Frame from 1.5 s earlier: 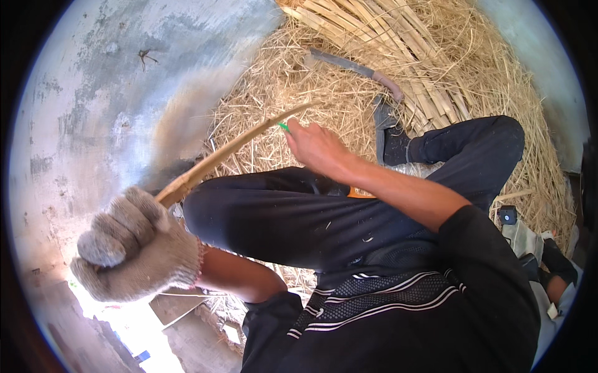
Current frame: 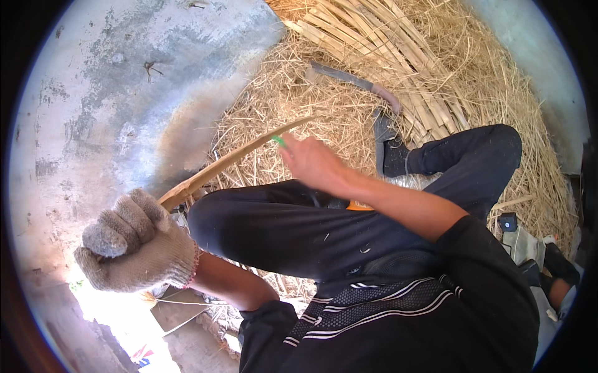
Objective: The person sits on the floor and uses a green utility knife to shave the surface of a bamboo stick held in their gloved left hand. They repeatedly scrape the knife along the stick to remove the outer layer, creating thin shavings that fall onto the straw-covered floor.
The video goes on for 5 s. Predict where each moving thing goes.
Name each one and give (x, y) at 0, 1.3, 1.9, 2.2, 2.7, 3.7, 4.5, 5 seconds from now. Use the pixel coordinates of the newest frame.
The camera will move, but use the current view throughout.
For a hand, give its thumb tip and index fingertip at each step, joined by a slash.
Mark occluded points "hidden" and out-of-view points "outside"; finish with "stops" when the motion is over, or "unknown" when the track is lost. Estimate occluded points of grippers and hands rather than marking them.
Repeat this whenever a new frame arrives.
bamboo stick: (226, 161) (215, 153) (214, 159) (214, 158) (221, 147) (224, 145) (238, 182) (235, 197)
green utility knife: (278, 141) (333, 133) (275, 149) (282, 138) (293, 133) (353, 121) (273, 203) (261, 188)
left hand: (81, 242)/(125, 260) (78, 237)/(118, 249) (79, 248)/(122, 257) (79, 244)/(121, 253) (74, 232)/(116, 247) (75, 234)/(121, 248) (141, 312)/(190, 299) (132, 310)/(184, 297)
right hand: (287, 152)/(292, 145) (336, 138)/(339, 135) (280, 156)/(287, 150) (285, 148)/(294, 143) (298, 142)/(303, 137) (350, 132)/(352, 130) (276, 213)/(293, 203) (274, 196)/(288, 187)

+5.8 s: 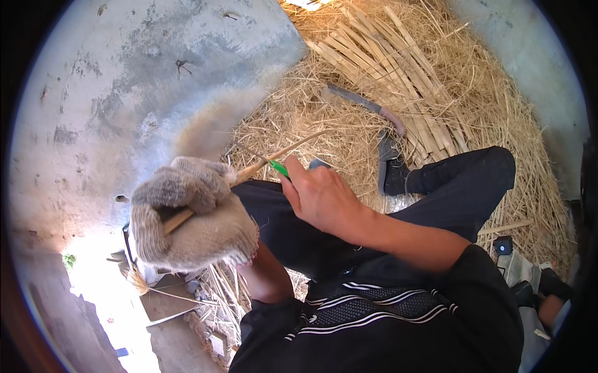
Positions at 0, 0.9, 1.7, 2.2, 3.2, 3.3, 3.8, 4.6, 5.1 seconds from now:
bamboo stick: (262, 163) (255, 158) (260, 161) (271, 149) (268, 147) (262, 153) (231, 183) (426, 143) (446, 136)
green utility knife: (278, 168) (286, 164) (276, 169) (315, 147) (278, 170) (274, 172) (345, 143) (488, 54) (456, 6)
left hand: (145, 209)/(180, 203) (125, 205)/(164, 173) (139, 183)/(175, 201) (140, 177)/(175, 194) (149, 194)/(189, 220) (143, 192)/(184, 220) (137, 195)/(176, 211) (296, 63)/(243, 8) (400, 76)/(283, 95)
right hand: (285, 181)/(295, 174) (287, 180)/(300, 174) (294, 177)/(302, 172) (309, 157)/(317, 155) (282, 184)/(291, 173) (283, 185)/(291, 175) (360, 99)/(319, 146) unknown

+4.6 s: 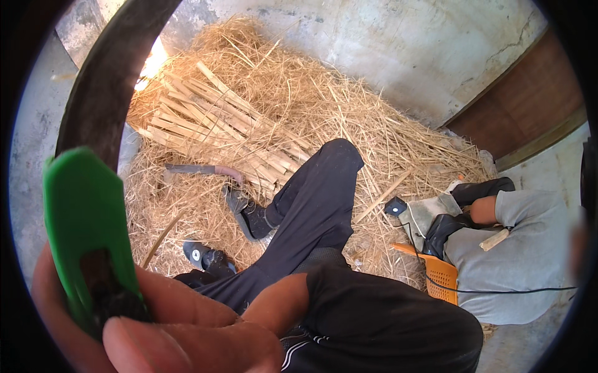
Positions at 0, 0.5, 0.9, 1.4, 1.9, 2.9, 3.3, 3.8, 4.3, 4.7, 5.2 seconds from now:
bamboo stick: (156, 245) (156, 239) (121, 296) (105, 301) (93, 288) (95, 283) (93, 283) (93, 282) (94, 280) (98, 279) (94, 285)
green utility knife: (92, 228) (69, 226) (112, 221) (153, 286) (154, 249) (165, 240) (157, 244) (158, 241) (147, 253) (166, 243) (148, 267)
left hand: (69, 261)/(45, 242) (75, 276)/(73, 277) (77, 333)/(104, 323) unknown

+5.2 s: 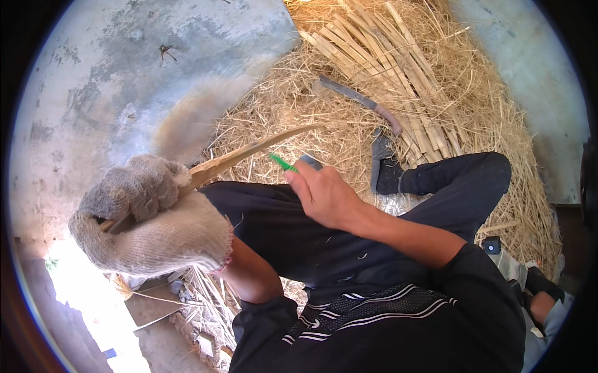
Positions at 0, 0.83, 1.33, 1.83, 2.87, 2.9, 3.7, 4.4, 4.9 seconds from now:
bamboo stick: (234, 157) (242, 153) (248, 150) (243, 153) (242, 151) (239, 150) (244, 155) (234, 156) (238, 165)
green utility knife: (282, 163) (293, 142) (294, 144) (284, 147) (287, 143) (285, 142) (306, 138) (323, 123) (322, 141)
left hand: (89, 203)/(130, 222) (79, 207)/(135, 209) (90, 198)/(125, 206) (86, 198)/(121, 211) (85, 223)/(113, 195) (85, 222)/(114, 191) (77, 225)/(112, 188) (76, 220)/(116, 214) (79, 238)/(134, 235)
right hand: (290, 175)/(298, 181) (296, 153)/(308, 164) (291, 153)/(301, 160) (294, 154)/(303, 162) (291, 151)/(300, 158) (288, 150)/(298, 157) (311, 146)/(317, 149) (324, 136)/(327, 139) (317, 150)/(325, 152)

